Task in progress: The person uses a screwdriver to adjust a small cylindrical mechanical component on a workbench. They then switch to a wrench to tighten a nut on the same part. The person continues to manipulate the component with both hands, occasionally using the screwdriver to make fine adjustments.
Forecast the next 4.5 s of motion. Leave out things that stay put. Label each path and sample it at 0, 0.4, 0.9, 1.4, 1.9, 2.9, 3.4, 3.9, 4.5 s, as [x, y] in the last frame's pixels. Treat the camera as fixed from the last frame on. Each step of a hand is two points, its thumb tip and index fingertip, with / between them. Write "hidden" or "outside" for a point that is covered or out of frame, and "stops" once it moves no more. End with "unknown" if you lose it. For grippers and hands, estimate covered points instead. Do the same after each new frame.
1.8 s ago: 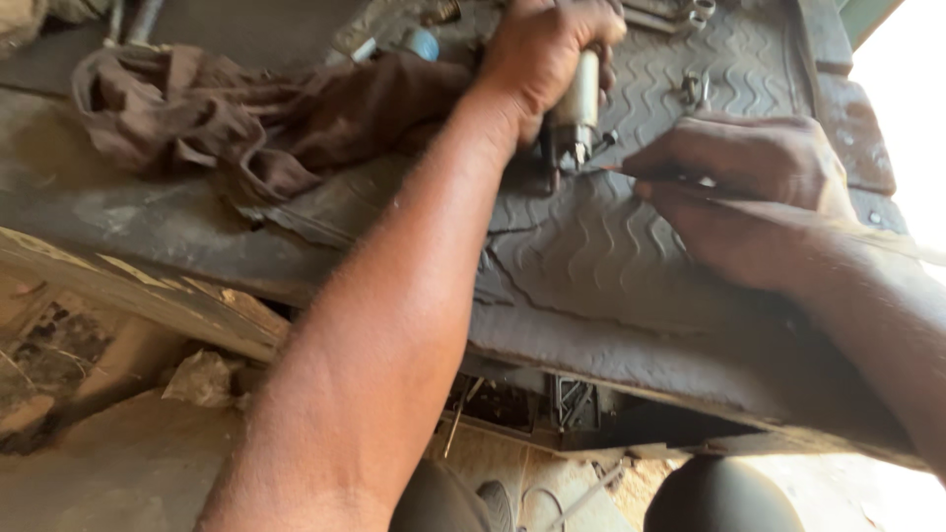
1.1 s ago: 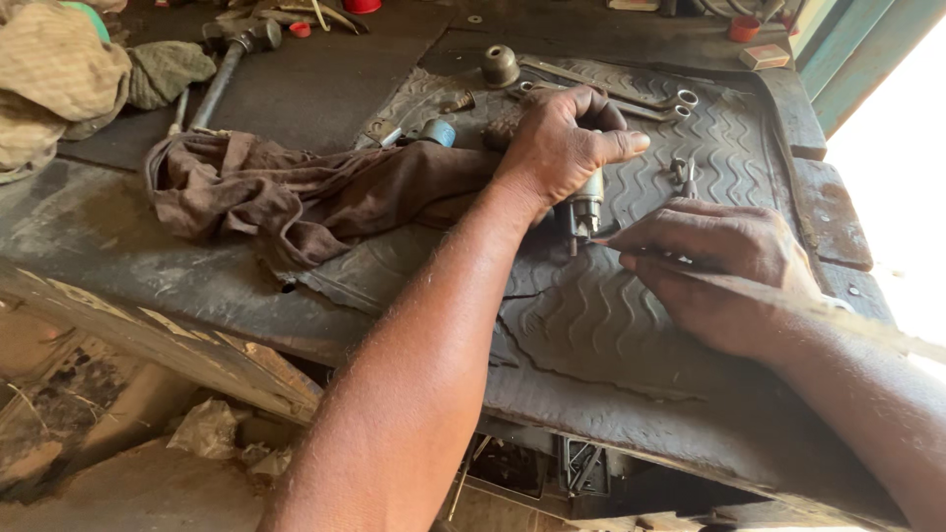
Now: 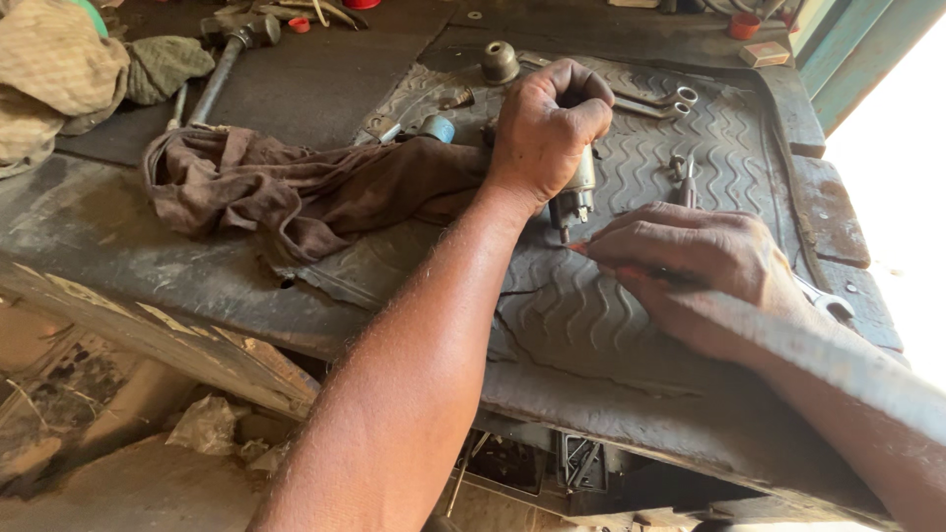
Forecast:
small cylindrical metal component: [573, 183] [572, 184] [571, 184] [570, 184] [572, 184] [577, 185] [582, 193] stops
long flat rusty blade with red paint: [791, 340] [793, 347] [794, 341] [801, 330] [794, 333] [777, 343] [788, 313] [772, 308] [775, 310]
left hand: [601, 112]/[605, 110] [596, 114]/[601, 114] [597, 114]/[601, 113] [597, 112]/[601, 113] [598, 113]/[601, 114] [608, 115]/[606, 117] [615, 113]/[608, 118] [612, 115]/[606, 121] [625, 122]/[621, 127]

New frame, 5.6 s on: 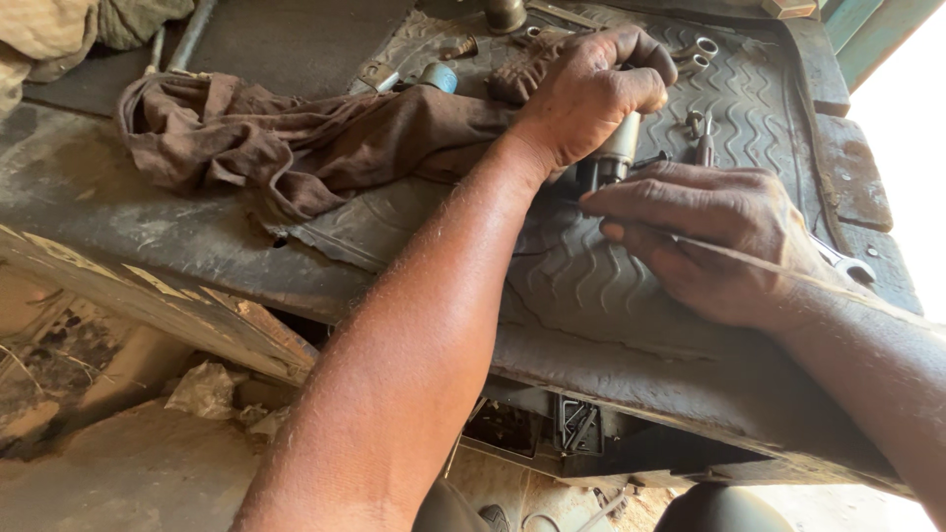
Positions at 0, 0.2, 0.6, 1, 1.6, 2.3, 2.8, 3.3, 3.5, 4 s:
small cylindrical metal component: [613, 146] [629, 137] [620, 156] [627, 146] [606, 152] [609, 164] [606, 153] [605, 161] [614, 133] [591, 144]
long flat rusty blade with red paint: [798, 275] [788, 258] [853, 156] [886, 83] [852, 99] [765, 162] [845, 70] [857, 11] [813, 13] [689, 96]
left hand: [658, 97]/[666, 89] [664, 121]/[666, 106] [655, 121]/[666, 116] [655, 113]/[671, 96] [657, 70]/[649, 68] [643, 57]/[636, 75] [632, 63]/[621, 81] [617, 120]/[590, 117] [658, 160]/[622, 134] [624, 158]/[610, 128]
right hand: [612, 233]/[590, 204] [619, 221]/[605, 194] [699, 176]/[693, 168] [738, 158]/[740, 103] [693, 168]/[693, 151] [641, 189]/[647, 166] [678, 158]/[686, 137] [764, 121]/[789, 61] [745, 131]/[815, 21] [704, 165]/[705, 96]

